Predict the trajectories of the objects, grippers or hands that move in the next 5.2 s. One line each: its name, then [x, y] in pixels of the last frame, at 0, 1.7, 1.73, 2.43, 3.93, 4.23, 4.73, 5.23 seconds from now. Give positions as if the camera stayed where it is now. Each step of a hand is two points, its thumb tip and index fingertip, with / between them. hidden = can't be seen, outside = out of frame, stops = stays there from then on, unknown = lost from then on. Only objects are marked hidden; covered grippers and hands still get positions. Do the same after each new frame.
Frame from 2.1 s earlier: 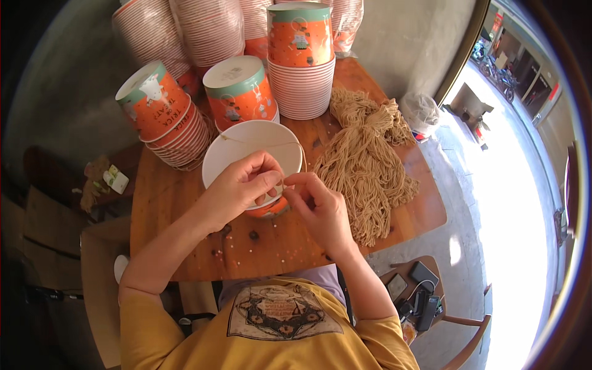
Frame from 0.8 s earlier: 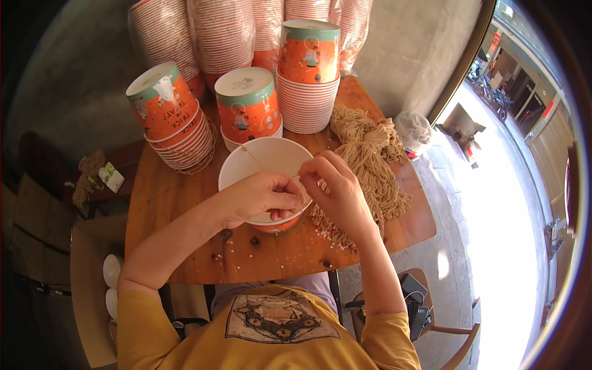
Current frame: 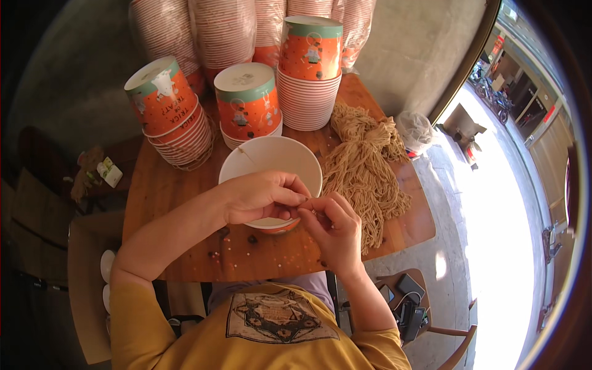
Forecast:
left hand: [302, 196]/[306, 197] [293, 200]/[311, 172] [293, 201]/[310, 172] [297, 206]/[303, 199] [303, 205]/[302, 202] [303, 204]/[303, 202] [301, 198]/[306, 190] [300, 201]/[302, 197]
right hand: [302, 213]/[307, 209] [304, 205]/[311, 201] [304, 205]/[311, 202] [313, 206]/[317, 204] stops

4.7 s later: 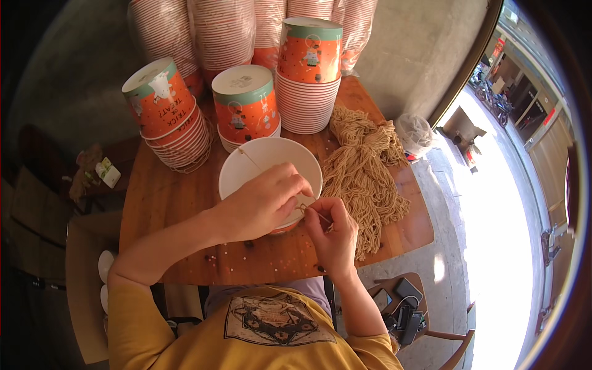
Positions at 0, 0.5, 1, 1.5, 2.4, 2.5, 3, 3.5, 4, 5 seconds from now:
piece of tan twine: [303, 205] [306, 207] [309, 204] [311, 197] [317, 191] [317, 191] [317, 192] [315, 202] [293, 186] [269, 181]
left hand: [298, 204]/[303, 196] [298, 206]/[299, 203] [302, 207]/[305, 193] [304, 205]/[306, 182] [306, 212]/[310, 196] [306, 211]/[309, 200] [301, 209]/[303, 204] [303, 207]/[302, 204] [293, 220]/[291, 207] [262, 216]/[269, 213]
right hand: [306, 212]/[315, 210] [307, 211]/[314, 209] [312, 210]/[318, 207] [310, 211]/[319, 206] [316, 212]/[319, 211] [317, 212]/[319, 210] [318, 217]/[324, 211] [318, 217]/[322, 212] [334, 224]/[337, 213] [278, 195]/[278, 191]

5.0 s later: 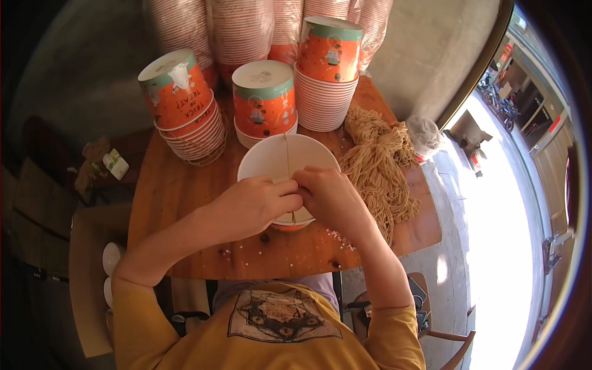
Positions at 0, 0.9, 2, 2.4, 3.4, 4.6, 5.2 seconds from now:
orange Halloween paper bucket: [289, 179] [272, 180] [174, 78] stops
orange Halloween paper bucket: [265, 98] [265, 98] [265, 98] [262, 97] [262, 71] [335, 129] [337, 130]
orange Halloween paper bucket: hidden hidden hidden hidden hidden [259, 53] [263, 162]
orange Halloween paper bucket: hidden hidden hidden hidden hidden [262, 93] [250, 104]
left hand: [282, 210]/[289, 207] [266, 226]/[277, 221] [147, 182]/[146, 173] [236, 171]/[236, 155] [253, 127]/[255, 126] [236, 94]/[241, 83] [199, 136]/[200, 128]
right hand: [298, 190]/[298, 186] [295, 175]/[298, 162] [217, 95]/[223, 95] [276, 84]/[276, 76] [286, 60]/[283, 54] [377, 151]/[379, 147] [373, 160]/[387, 150]

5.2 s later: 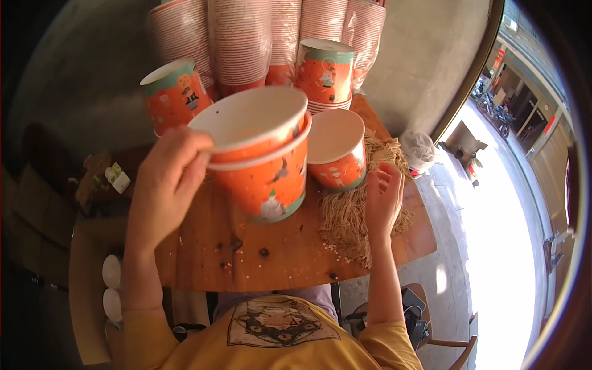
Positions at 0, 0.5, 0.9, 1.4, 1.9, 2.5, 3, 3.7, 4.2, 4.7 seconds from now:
orange Halloween paper bucket: [262, 180] [242, 181] [242, 181] [242, 181] [242, 181] [242, 181] [241, 179] [237, 181] [235, 184] [229, 187]
orange Halloween paper bucket: [250, 128] [179, 128] [159, 232] [159, 193] stops
piece of tan twine: hidden hidden hidden hidden [308, 267] [330, 262] [333, 266] [326, 272] [324, 268] [267, 205]
left hand: [203, 156]/[205, 149] [119, 176]/[121, 164] [130, 254]/[135, 247] [139, 227]/[142, 217] [181, 227]/[183, 211] [262, 247]/[263, 236] [240, 216]/[242, 203] [253, 213]/[262, 199] [258, 201]/[262, 198] [244, 188]/[241, 183]
right hand: [366, 176]/[380, 166] [287, 223]/[291, 202] [373, 225]/[369, 215] [354, 232]/[352, 226] [231, 293]/[226, 288] [267, 248]/[270, 246] [272, 227]/[275, 226] [269, 215]/[274, 216] [267, 210]/[271, 211] [273, 206]/[279, 198]

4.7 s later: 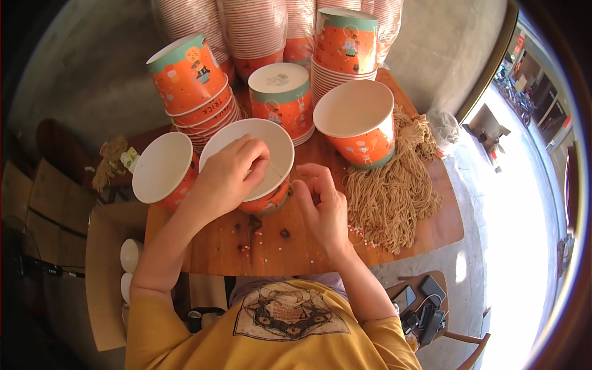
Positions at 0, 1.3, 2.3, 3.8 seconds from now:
orange Halloween paper bucket: [248, 165] [258, 172] [255, 171] [266, 168]
piece of tan twine: [289, 183] [310, 164] [308, 183] [316, 173]
left hand: [263, 165]/[260, 159] [305, 178]/[305, 180] [298, 167]/[301, 165] [308, 174]/[309, 179]
right hand: [295, 184]/[302, 176] [315, 144]/[310, 144] [322, 186]/[316, 179] [323, 175]/[326, 172]

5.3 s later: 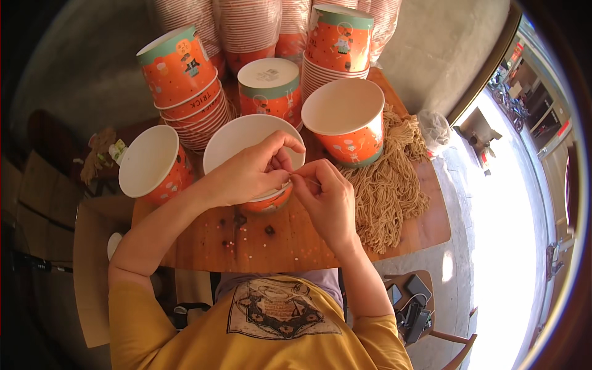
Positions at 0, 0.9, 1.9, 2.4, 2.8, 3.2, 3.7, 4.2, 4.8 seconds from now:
piece of tan twine: [293, 176] [302, 178] [306, 180] [304, 178] [308, 181] [309, 180] [304, 176] [301, 179] [306, 179]
left hand: [286, 176]/[298, 154] [292, 182]/[291, 178] [295, 182]/[292, 178] [295, 181]/[299, 180] [298, 185]/[298, 182] [296, 181]/[297, 175] [292, 182]/[299, 170] [281, 183]/[285, 175] [295, 182]/[292, 177]
right hand: [295, 179]/[302, 176] [301, 181]/[306, 177] [304, 182]/[306, 179] [303, 180]/[305, 177] [307, 185]/[310, 181] [306, 184]/[309, 182] stops

